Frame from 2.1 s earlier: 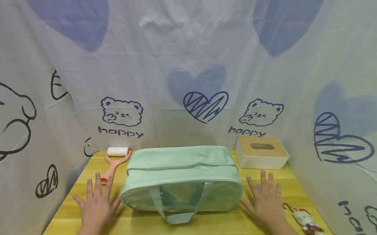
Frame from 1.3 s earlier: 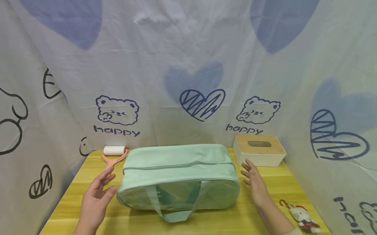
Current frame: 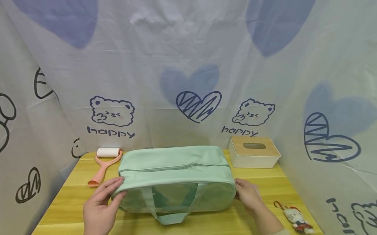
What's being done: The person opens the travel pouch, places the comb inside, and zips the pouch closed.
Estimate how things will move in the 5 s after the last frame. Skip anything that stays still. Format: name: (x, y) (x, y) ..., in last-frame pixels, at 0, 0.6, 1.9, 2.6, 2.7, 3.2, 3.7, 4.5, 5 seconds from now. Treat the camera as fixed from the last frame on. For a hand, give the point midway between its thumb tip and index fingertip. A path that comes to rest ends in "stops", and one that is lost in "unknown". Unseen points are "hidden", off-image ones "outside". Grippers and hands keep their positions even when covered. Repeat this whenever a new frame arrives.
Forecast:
mint green travel pouch: (175, 181) (177, 183) (182, 180) stops
left hand: (127, 183) (128, 181) (132, 186) (136, 187) (136, 187) (136, 187) (137, 186) (135, 188) (135, 189)
right hand: (225, 181) (231, 181) (238, 166) (237, 170) (238, 168) (236, 163) (228, 161) (215, 159) (212, 157)

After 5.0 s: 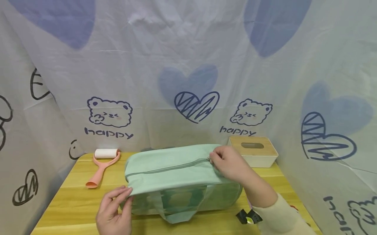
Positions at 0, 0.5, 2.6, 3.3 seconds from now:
left hand: (134, 190) (134, 189) (133, 187) (150, 164)
right hand: (210, 157) (192, 159) (133, 181) (251, 183)

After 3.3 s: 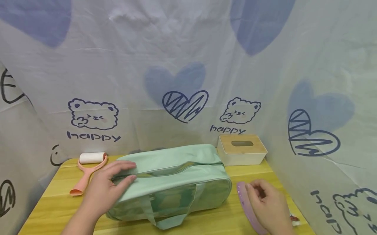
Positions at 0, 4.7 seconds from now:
right hand: (241, 182) (256, 213)

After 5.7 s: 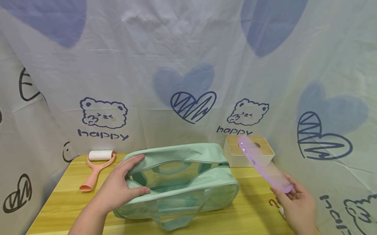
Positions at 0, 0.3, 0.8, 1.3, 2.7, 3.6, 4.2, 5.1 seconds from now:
purple plastic comb: (265, 164) (246, 159) (218, 162) (201, 169) (190, 181) (190, 175) (190, 173) (185, 206)
right hand: (271, 177) (258, 169) (233, 165) (216, 166) (198, 172) (199, 168) stops

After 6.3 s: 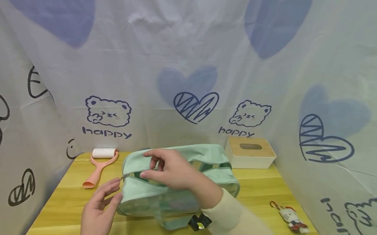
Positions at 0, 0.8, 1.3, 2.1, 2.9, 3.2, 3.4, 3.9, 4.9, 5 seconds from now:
left hand: (123, 183) (127, 194) (127, 193) (125, 194) (128, 178) (130, 177) (133, 177) (129, 179) (126, 178) (126, 177)
right hand: (143, 164) (115, 174) (124, 180) (133, 169) (129, 171) (130, 171) (131, 171) (133, 169) (175, 160) (179, 160)

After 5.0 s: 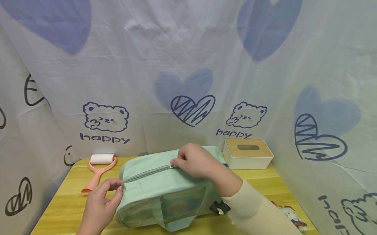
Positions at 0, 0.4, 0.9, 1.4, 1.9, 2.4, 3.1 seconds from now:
right hand: (177, 162) (191, 159) (205, 158) (213, 158) (227, 161) (235, 168) (234, 178)

